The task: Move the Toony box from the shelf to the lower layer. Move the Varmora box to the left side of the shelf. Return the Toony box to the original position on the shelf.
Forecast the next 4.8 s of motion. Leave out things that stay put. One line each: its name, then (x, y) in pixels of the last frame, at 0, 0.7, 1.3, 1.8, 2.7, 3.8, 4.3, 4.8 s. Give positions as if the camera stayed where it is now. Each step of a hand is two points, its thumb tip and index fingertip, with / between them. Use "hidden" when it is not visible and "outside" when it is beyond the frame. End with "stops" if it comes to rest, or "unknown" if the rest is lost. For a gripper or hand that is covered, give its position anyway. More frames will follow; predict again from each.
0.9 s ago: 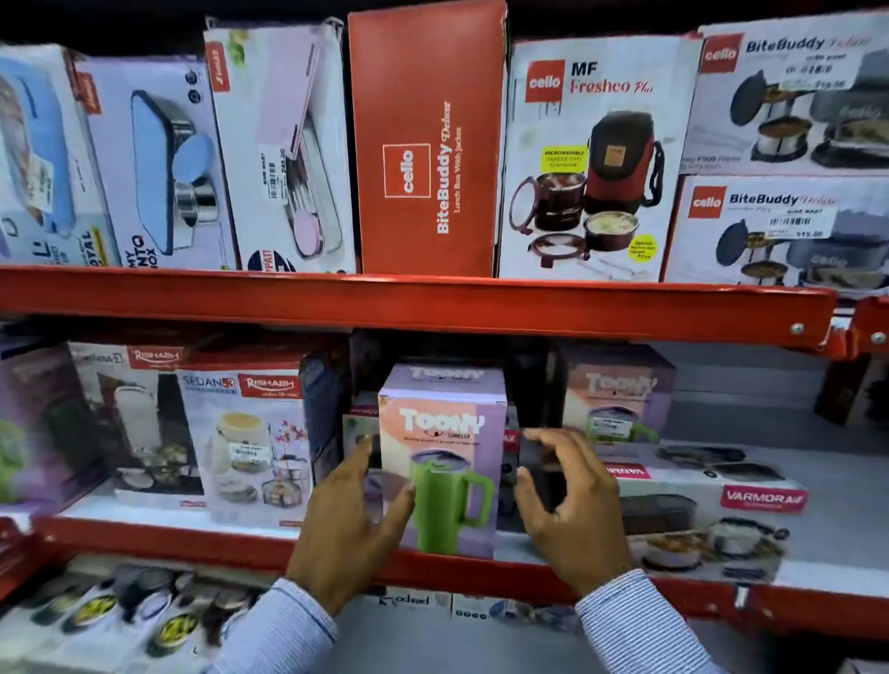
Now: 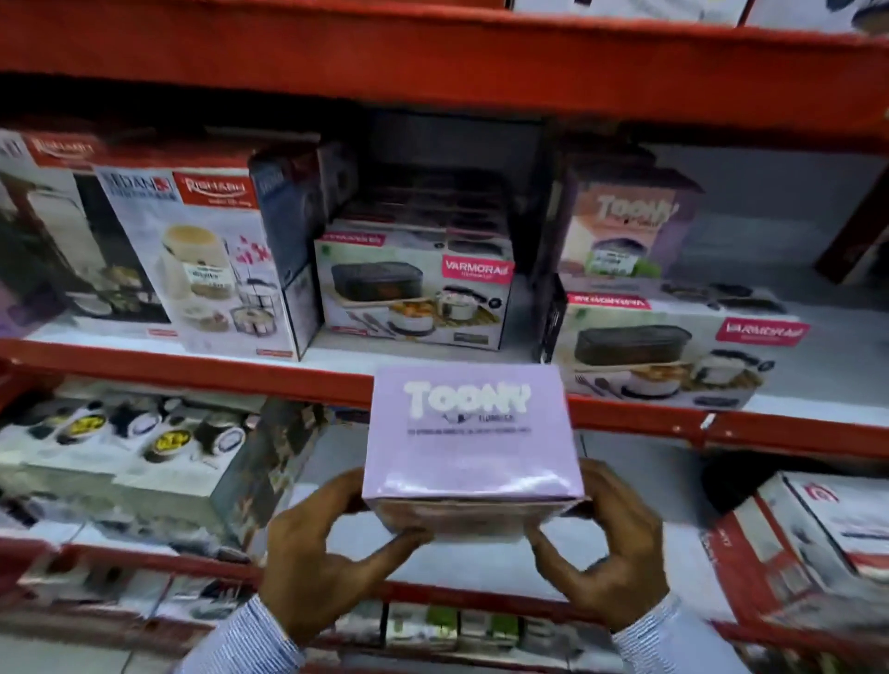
purple Toony tumbler box: (472, 452) (471, 502) (471, 502) (471, 502) (471, 502) (471, 502) (478, 506) (673, 362)
Varmora lunch box carton: (667, 343) (667, 343) (667, 343) (666, 289) (408, 320) stops
left hand: (424, 533)/(398, 476) (399, 551)/(401, 498) (579, 365)/(547, 316) (543, 295)/(524, 231) (312, 341)/(297, 312) (417, 541)/(399, 481) (448, 540)/(427, 475) (624, 432)/(571, 333)
right hand: (532, 518)/(546, 471) (519, 549)/(519, 508) (791, 374)/(802, 354) (834, 332)/(856, 303) (508, 350)/(515, 327) (531, 543)/(524, 491) (523, 535)/(531, 482) (743, 432)/(756, 371)

